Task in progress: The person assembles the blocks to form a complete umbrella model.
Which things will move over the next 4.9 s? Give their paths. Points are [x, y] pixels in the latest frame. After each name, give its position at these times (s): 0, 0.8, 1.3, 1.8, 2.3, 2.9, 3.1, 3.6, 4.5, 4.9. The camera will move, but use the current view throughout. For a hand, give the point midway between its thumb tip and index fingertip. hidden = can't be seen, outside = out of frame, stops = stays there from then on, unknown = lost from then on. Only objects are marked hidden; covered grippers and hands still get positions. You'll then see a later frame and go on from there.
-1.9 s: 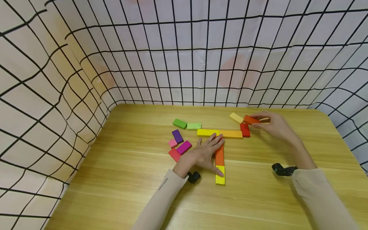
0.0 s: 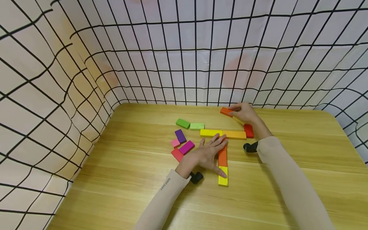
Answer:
light green block: [197, 126] [197, 126] [197, 126] [197, 126] [197, 126] [197, 126] [197, 126] [197, 126] [199, 123] [208, 115]
right hand: [231, 111] [231, 111] [230, 111] [236, 110] [247, 120] [247, 125] [247, 125] unknown

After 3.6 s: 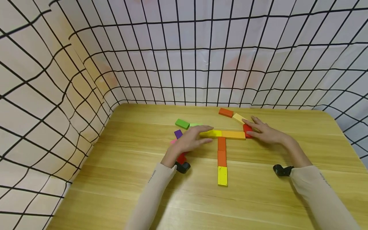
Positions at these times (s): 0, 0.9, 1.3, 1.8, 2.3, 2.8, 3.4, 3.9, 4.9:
light green block: [195, 125] [198, 124] [207, 116] [209, 114] stops
left hand: [215, 134] [198, 124] [207, 116] [208, 115] [210, 115] [210, 114] [210, 114] [207, 113] [187, 125]

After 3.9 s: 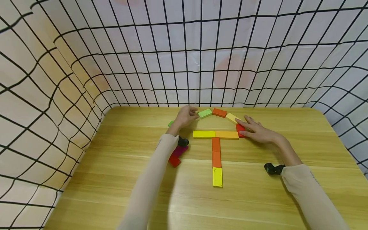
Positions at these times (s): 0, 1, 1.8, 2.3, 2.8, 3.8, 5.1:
dark green block: [171, 123] [179, 127] [190, 122] [194, 122] stops
dark purple block: [174, 139] [174, 139] [174, 139] [174, 139] [174, 139] [174, 139] [184, 133]
left hand: [200, 114] [181, 126] [192, 122] [195, 123] [196, 122] [183, 124] [187, 134]

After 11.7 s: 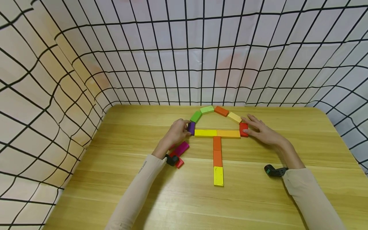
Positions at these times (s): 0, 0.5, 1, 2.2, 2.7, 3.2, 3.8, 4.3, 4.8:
magenta block: [182, 149] [182, 149] [182, 149] [183, 148] [185, 151] [187, 154] [188, 156] [197, 179] [199, 192]
left hand: [193, 128] [194, 128] [193, 128] [186, 147] [189, 151] [193, 154] [193, 156] [200, 179] [204, 194]

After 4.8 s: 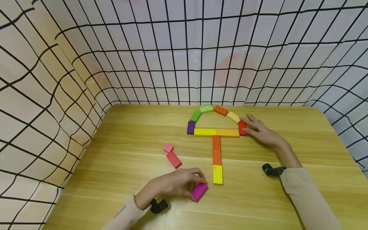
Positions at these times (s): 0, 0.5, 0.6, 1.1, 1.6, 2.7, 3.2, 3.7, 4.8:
magenta block: [200, 191] [200, 191] [199, 191] [202, 189] [206, 192] stops
left hand: [204, 192] [206, 193] [204, 192] [202, 190] [205, 193] [205, 195] [206, 195] [206, 195] [179, 161]

